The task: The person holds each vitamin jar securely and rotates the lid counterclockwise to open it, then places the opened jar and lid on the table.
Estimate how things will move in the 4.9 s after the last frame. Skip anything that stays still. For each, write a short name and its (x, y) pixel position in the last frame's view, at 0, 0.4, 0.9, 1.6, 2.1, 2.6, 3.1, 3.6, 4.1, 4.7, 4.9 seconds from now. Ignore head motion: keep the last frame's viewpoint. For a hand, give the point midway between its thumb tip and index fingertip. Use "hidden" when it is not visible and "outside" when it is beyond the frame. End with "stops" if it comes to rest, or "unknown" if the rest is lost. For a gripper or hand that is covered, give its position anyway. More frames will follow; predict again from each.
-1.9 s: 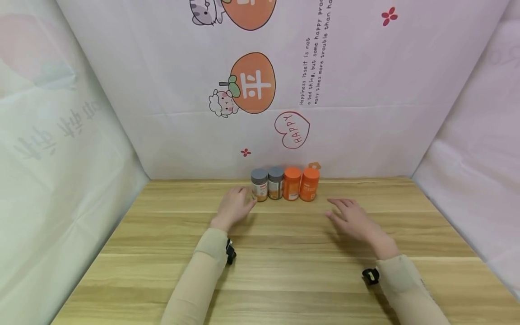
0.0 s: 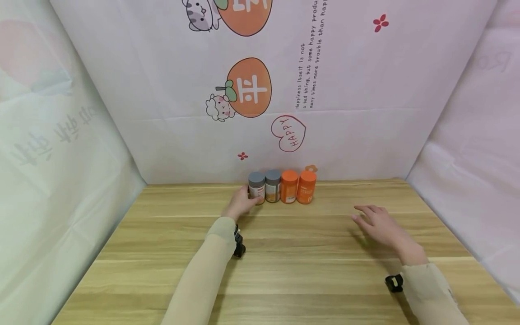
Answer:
gray vitamin jar with white label: (257, 192) (257, 192) (257, 192) (254, 192) (252, 192) (253, 194) (252, 198) (257, 203) (262, 209) (266, 214) (268, 216)
gray lid with orange interior: (256, 179) (256, 179) (256, 179) (255, 178) (255, 179) (258, 183) (260, 188) (265, 193) (272, 200) (277, 206) (279, 208)
left hand: (263, 192) (264, 192) (263, 192) (261, 195) (259, 196) (259, 201) (258, 204) (262, 208) (267, 214) (271, 221) (273, 223)
right hand: (359, 211) (362, 211) (361, 211) (354, 211) (343, 209) (333, 209) (324, 208) (315, 207) (306, 207) (295, 209) (292, 207)

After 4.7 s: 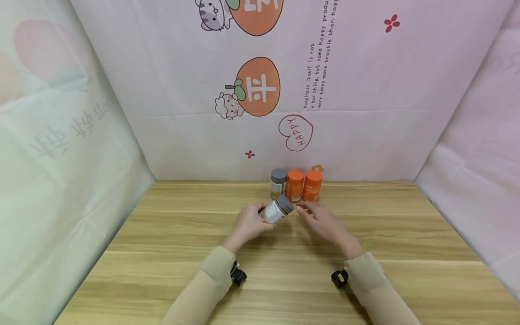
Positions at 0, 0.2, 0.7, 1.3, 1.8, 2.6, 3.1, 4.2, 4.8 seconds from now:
gray vitamin jar with white label: (273, 212) (274, 214) (277, 217) (280, 218) (283, 220) stops
gray lid with orange interior: (284, 204) (286, 206) (288, 209) (291, 211) (294, 214) stops
left hand: (278, 219) (279, 221) (281, 223) (284, 226) (286, 226) (290, 225) stops

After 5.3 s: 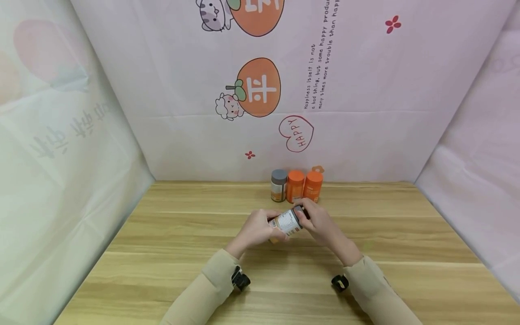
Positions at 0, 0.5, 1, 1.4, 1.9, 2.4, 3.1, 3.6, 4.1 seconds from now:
right hand: (299, 210) (299, 208) (300, 205) (302, 209) (301, 211) (300, 212) (301, 216) (303, 220) (304, 214)

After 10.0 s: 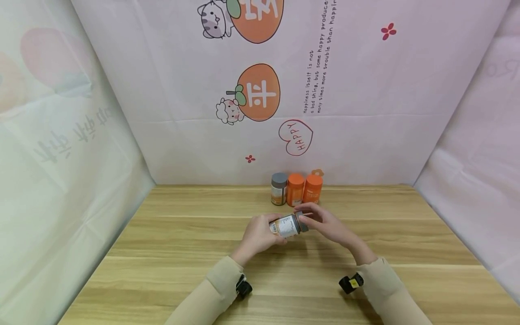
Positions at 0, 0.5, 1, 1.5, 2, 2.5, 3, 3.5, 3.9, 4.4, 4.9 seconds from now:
right hand: (304, 213) (303, 214) (304, 217) (304, 220) (303, 222) (304, 224) (305, 225) (306, 224) (307, 221) (307, 217) (312, 217)

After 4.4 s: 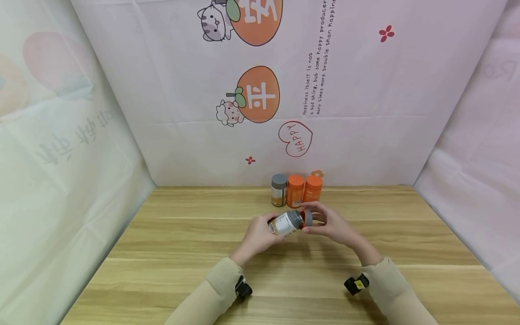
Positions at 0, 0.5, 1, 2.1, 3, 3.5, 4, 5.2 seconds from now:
gray vitamin jar with white label: (283, 224) (279, 219) (274, 216) (257, 209) (246, 204) (240, 202) (237, 200) (227, 195)
gray lid with orange interior: (306, 218) (309, 217) (314, 218) (328, 217) (336, 214) (341, 211) (344, 208) (350, 201)
left hand: (290, 228) (287, 224) (280, 220) (265, 214) (253, 208) (247, 206) (243, 203) (232, 197)
right hand: (307, 218) (312, 218) (317, 219) (327, 217) (336, 213) (341, 210) (345, 207) (351, 200)

